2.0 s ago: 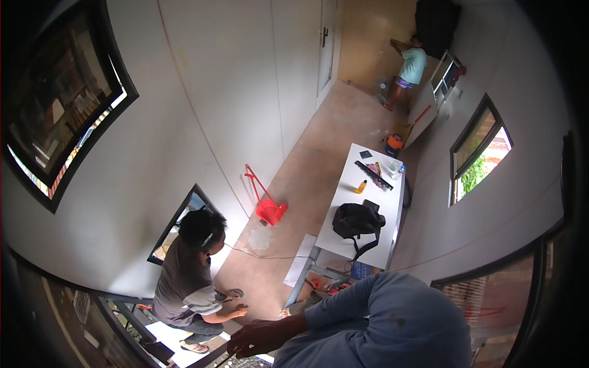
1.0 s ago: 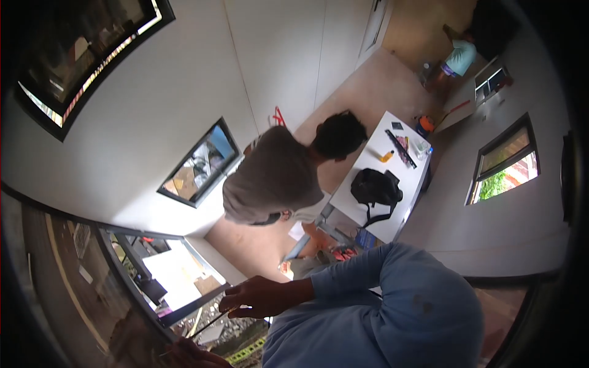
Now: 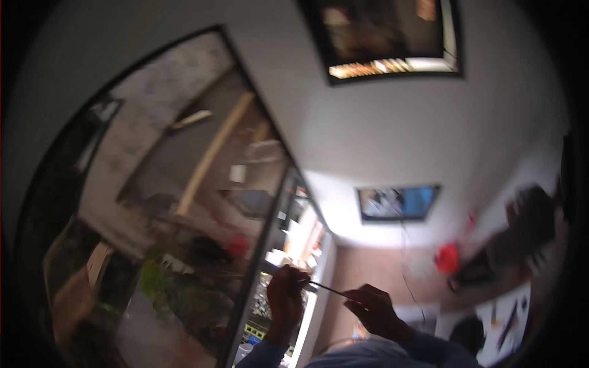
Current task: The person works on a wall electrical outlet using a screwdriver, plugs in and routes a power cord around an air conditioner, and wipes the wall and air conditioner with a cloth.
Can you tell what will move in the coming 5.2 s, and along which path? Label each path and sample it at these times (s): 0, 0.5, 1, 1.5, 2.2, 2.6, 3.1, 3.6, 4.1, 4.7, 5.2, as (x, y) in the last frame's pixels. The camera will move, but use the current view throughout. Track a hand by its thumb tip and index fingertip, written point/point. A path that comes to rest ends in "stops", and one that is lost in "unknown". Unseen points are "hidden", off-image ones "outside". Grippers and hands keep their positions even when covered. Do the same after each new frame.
orange-handled screwdriver: (331, 291) (83, 64) hidden hidden hidden hidden hidden hidden hidden hidden hidden
left hand: (276, 274)/(287, 270) (37, 121)/(43, 100) unknown
right hand: (346, 305)/(345, 296) (114, 62)/(105, 51) unknown

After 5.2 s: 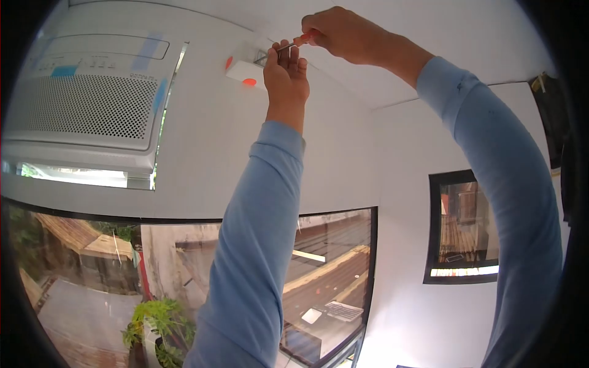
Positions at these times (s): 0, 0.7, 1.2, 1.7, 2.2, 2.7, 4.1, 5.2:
orange-handled screwdriver: (292, 44) (288, 42) (287, 33) (289, 35) (287, 39) (286, 38) (286, 40) (270, 51)
left hand: (268, 50)/(278, 44) (265, 48)/(279, 41) (262, 43)/(276, 37) (261, 45)/(275, 39) (262, 50)/(277, 41) (259, 51)/(274, 42) (257, 55)/(270, 44) (307, 363)/(317, 357)
right hand: (314, 38)/(314, 38) (309, 23)/(322, 29) (311, 17)/(318, 17) (309, 11)/(317, 14) (304, 24)/(311, 19) (301, 20)/(314, 22) (309, 33)/(300, 29) (293, 40)/(289, 34)

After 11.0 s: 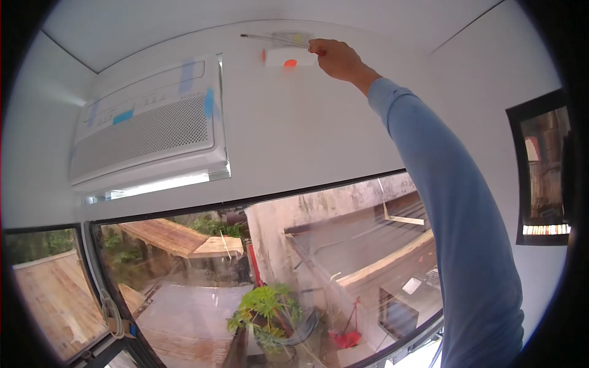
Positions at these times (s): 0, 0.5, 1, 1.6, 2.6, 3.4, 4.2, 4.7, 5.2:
white power cord with cardboard-covered plug: (114, 317) (114, 317) (114, 317) (114, 317) (114, 317) (114, 317) (123, 329) stops

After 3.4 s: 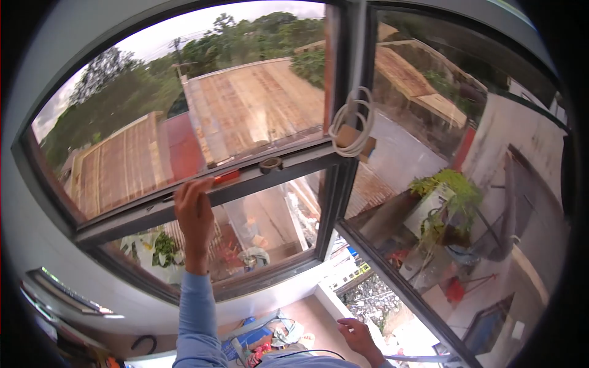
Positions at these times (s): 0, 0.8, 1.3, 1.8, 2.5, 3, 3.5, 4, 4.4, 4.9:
white power cord with cardboard-covered plug: (352, 129) (360, 149) (389, 158) (389, 159) (377, 152) (387, 147) (375, 160) (368, 180) (380, 184) (386, 185)
left hand: (211, 190)/(213, 179) (363, 166)/(361, 153) (385, 194)/(379, 172) (367, 186)/(372, 172) (383, 187)/(376, 145) (392, 187)/(376, 152) (288, 182)/(312, 161) (324, 175)/(346, 170) (355, 187)/(373, 191) (359, 184)/(379, 199)
right hand: (340, 327)/(340, 322) (364, 341)/(363, 338) (410, 249)/(444, 197) (421, 223)/(435, 189) (405, 205)/(423, 154) (414, 183)/(429, 165) (421, 176)/(412, 169) (403, 229)/(396, 209) (400, 229)/(431, 206) (382, 236)/(403, 203)

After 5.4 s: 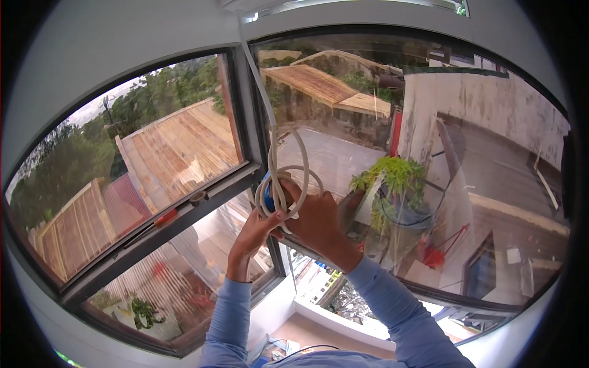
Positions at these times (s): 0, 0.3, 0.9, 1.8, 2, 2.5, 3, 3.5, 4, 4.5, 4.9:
white power cord with cardboard-covered plug: (285, 186) (282, 184) (287, 180) (302, 177) (287, 169) (281, 170) (284, 171) (292, 175) (274, 183) (280, 196) (305, 195)
left hand: (283, 209)/(287, 208) (285, 219)/(285, 211) (261, 211)/(259, 201) (271, 164)/(275, 145) (266, 162)/(270, 150) (245, 177)/(264, 169) (302, 189)/(275, 167) (292, 202)/(266, 173) (284, 200)/(256, 178) (237, 206)/(217, 178) (191, 222)/(201, 210)
right hand: (280, 216)/(289, 178) (278, 210)/(284, 176) (348, 180)/(328, 178) (354, 156)/(343, 150) (338, 139)/(324, 134) (327, 142)/(315, 131) (300, 172)/(306, 160) (322, 168)/(307, 168) (312, 182)/(290, 193) (326, 180)/(309, 190) (346, 212)/(340, 201)

